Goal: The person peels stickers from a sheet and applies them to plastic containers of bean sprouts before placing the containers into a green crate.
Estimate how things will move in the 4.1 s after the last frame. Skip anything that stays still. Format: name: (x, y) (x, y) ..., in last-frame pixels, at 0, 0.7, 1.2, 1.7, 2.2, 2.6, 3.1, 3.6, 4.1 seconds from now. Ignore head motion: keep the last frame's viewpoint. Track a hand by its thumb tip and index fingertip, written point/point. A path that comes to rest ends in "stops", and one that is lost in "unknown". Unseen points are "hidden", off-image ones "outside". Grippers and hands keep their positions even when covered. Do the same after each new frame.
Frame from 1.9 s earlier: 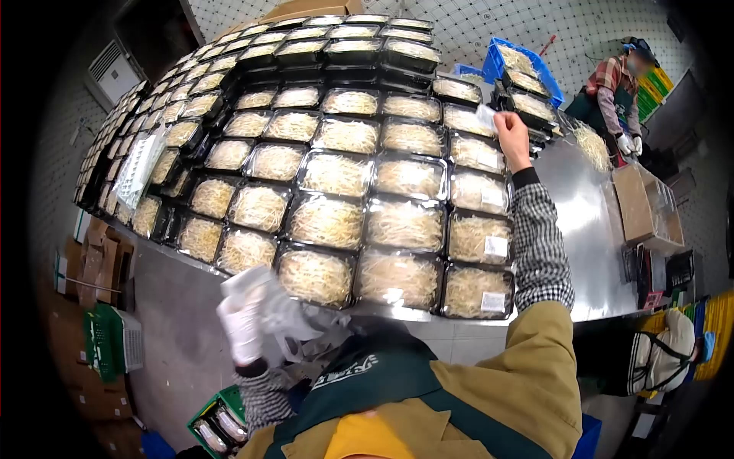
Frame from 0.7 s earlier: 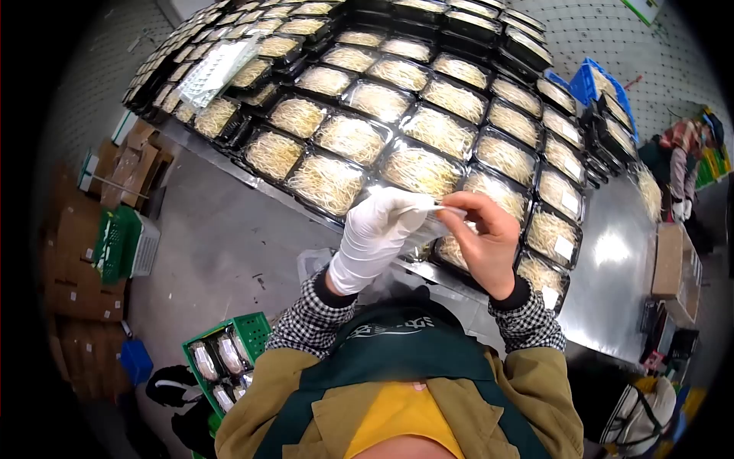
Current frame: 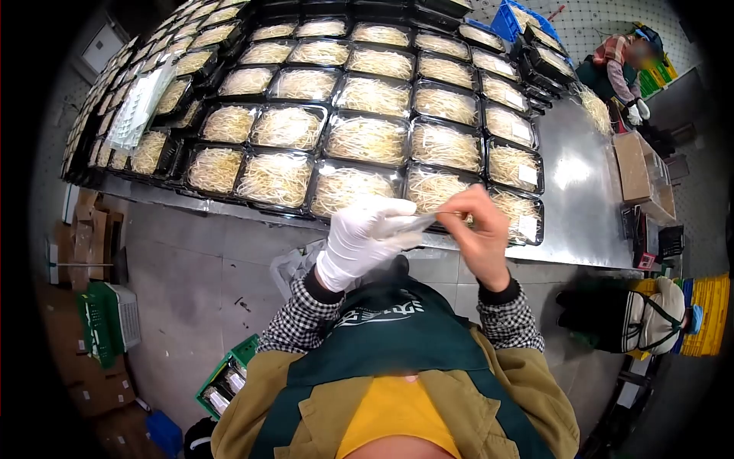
long strip of label stickers: (411, 225) (370, 245) (435, 238) (386, 205) (377, 194) (340, 217) (224, 267) (118, 393) (280, 265)
white label sticker: hidden hidden hidden hidden hidden hidden (475, 96) (459, 108) hidden
left hand: (415, 234)/(412, 214) (368, 240)/(378, 230) (443, 239)/(430, 225) (371, 201)/(379, 191) (369, 195)/(353, 147) (334, 216)/(330, 222) (180, 282)/(174, 270) unknown
right hand: (446, 215)/(449, 204) (471, 206)/(482, 185) (465, 226)/(469, 221) (462, 150)/(472, 144) (396, 203)/(389, 177) (359, 217)/(355, 201) (480, 91)/(483, 97) (469, 104)/(471, 89) (296, 275)/(282, 246)

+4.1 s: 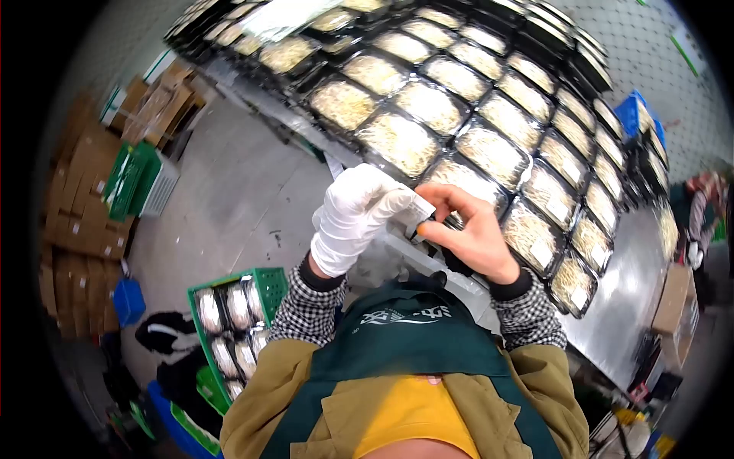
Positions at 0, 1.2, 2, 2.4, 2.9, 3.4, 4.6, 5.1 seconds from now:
long strip of label stickers: (413, 211) (466, 130) (397, 116) (192, 215) (123, 224) (103, 229) (372, 154) (406, 168)
white label sticker: hidden hidden (600, 104) (583, 116) hidden hidden hidden (582, 111)
left hand: (405, 195)/(398, 194) (461, 114)/(459, 114) (383, 98)/(378, 90) (120, 204)/(123, 201) (62, 262)/(54, 264) (47, 222)/(45, 218) (363, 155)/(381, 139) (395, 167)/(400, 163)
right hand: (423, 228)/(422, 197) (578, 138)/(583, 126) (609, 106)/(605, 109) (588, 114)/(597, 117) (571, 111)/(574, 104) (413, 76)/(414, 63) (474, 203)/(485, 204) (412, 181)/(417, 171)

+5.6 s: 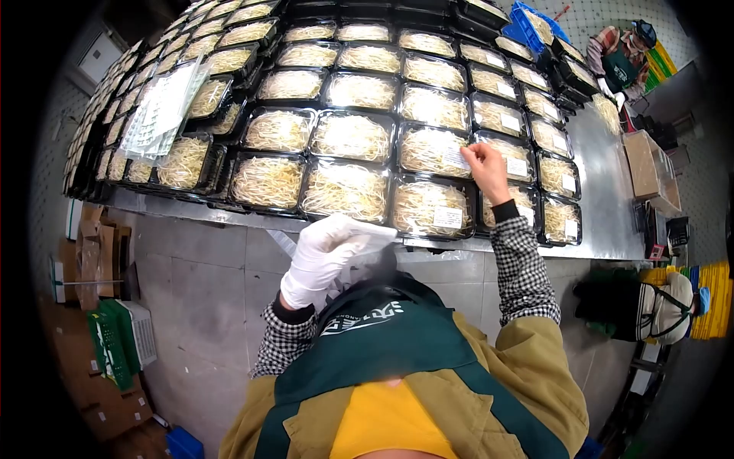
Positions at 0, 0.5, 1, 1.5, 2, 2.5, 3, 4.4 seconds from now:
long strip of label stickers: (370, 238) (367, 202) (368, 197) (381, 203) (335, 186) (344, 173) (293, 187) (253, 206)
white label sticker: hidden hidden hidden hidden hidden hidden (443, 62) (445, 77)
left hand: (364, 245)/(374, 228) (361, 202)/(361, 197) (367, 187)/(368, 175) (374, 197)/(376, 183) (328, 179)/(331, 167) (345, 166)/(341, 165) (291, 183)/(285, 171) (226, 220)/(219, 207)
right hand: (462, 150)/(467, 154) (410, 192)/(404, 176) (380, 189)/(377, 178) (459, 100)/(457, 103) (445, 115)/(449, 98) (359, 171)/(356, 155) (453, 59)/(460, 55) (442, 36)/(449, 40)

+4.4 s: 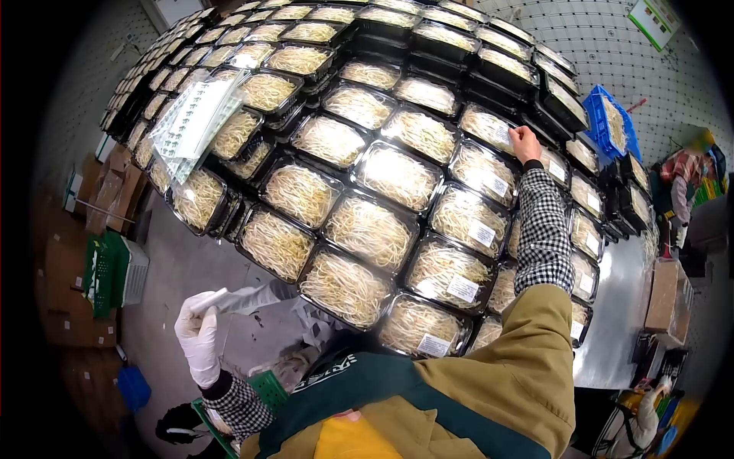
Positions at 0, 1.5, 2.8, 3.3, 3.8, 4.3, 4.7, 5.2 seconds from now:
long strip of label stickers: (243, 301) (210, 287) (253, 292) (256, 309) (232, 290) (247, 278) (253, 259) (232, 276)
white label sticker: (503, 135) (480, 148) (480, 148) (480, 148) (480, 148) (480, 148) hidden hidden
white label sticker: hidden hidden hidden hidden hidden hidden (395, 119) (440, 140)
left hand: (215, 308)/(211, 292) (208, 282)/(202, 260) (245, 297)/(244, 276) (263, 304)/(250, 293) (228, 297)/(226, 284) (247, 277)/(241, 269) (248, 274)/(245, 254) (229, 285)/(229, 266)
right hand: (510, 129)/(516, 135) (350, 303)/(365, 290) (366, 256)/(377, 232) (267, 304)/(264, 301) (406, 178)/(418, 176) (261, 277)/(259, 260) (400, 127)/(399, 127) (439, 139)/(447, 123)

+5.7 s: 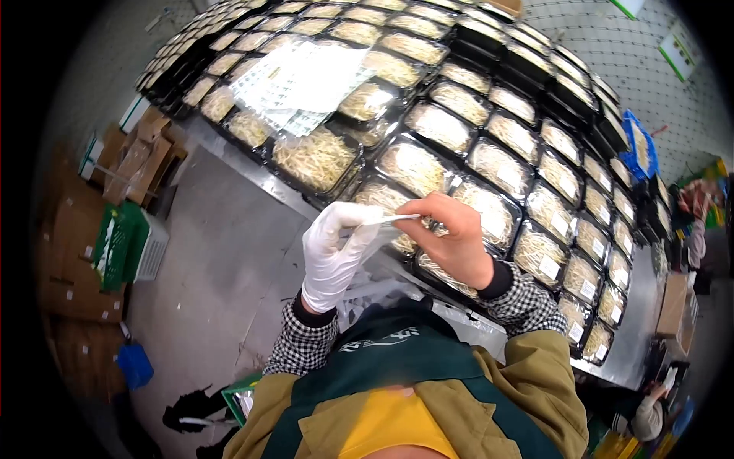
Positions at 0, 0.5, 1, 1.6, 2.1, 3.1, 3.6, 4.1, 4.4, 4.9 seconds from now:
long strip of label stickers: (384, 223) (409, 174) (387, 165) (337, 184) (283, 222) (194, 291) (346, 208) (384, 208) (379, 192) (395, 183)
white label sticker: hidden (506, 77) (524, 110) hidden hidden hidden hidden hidden hidden hidden
left hand: (379, 225)/(369, 212) (380, 199)/(380, 186) (373, 189)/(370, 185) (315, 226)/(302, 191) (279, 207)/(277, 203) (129, 337)/(116, 337) (341, 191)/(339, 194) (392, 189)/(386, 169) (386, 181)/(370, 160) (403, 188)/(399, 183)
right hand: (403, 224)/(405, 213) (520, 84)/(515, 82) (528, 109)/(537, 108) (378, 177)/(361, 148) (301, 201)/(296, 190) (472, 75)/(481, 77) (433, 120)/(425, 113) (423, 170)/(421, 164) (392, 197)/(395, 187) (423, 162)/(423, 157)

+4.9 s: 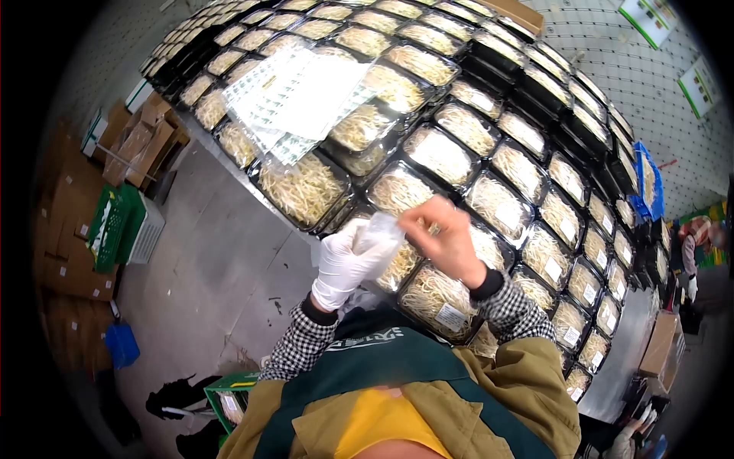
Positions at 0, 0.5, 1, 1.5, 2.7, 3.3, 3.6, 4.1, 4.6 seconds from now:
long strip of label stickers: (378, 235) (331, 262) (388, 247) (337, 253) (301, 265) (315, 290) (314, 294) (271, 278) (268, 271)
white label sticker: hidden hidden hidden hidden hidden hidden hidden (377, 269) (363, 275)
left hand: (387, 240)/(384, 233) (332, 260)/(330, 232) (385, 241)/(385, 235) (336, 259)/(339, 246) (295, 277)/(295, 255) (305, 292)/(313, 287) (316, 293)/(307, 285) (269, 285)/(268, 275) (266, 272)/(269, 270)
right hand: (411, 216)/(412, 210) (476, 133)/(487, 134) (406, 247)/(405, 234) (454, 159)/(463, 165) (417, 209)/(431, 213) (333, 295)/(328, 282) (336, 293)/(334, 290) (383, 265)/(393, 267) (365, 283)/(365, 271)

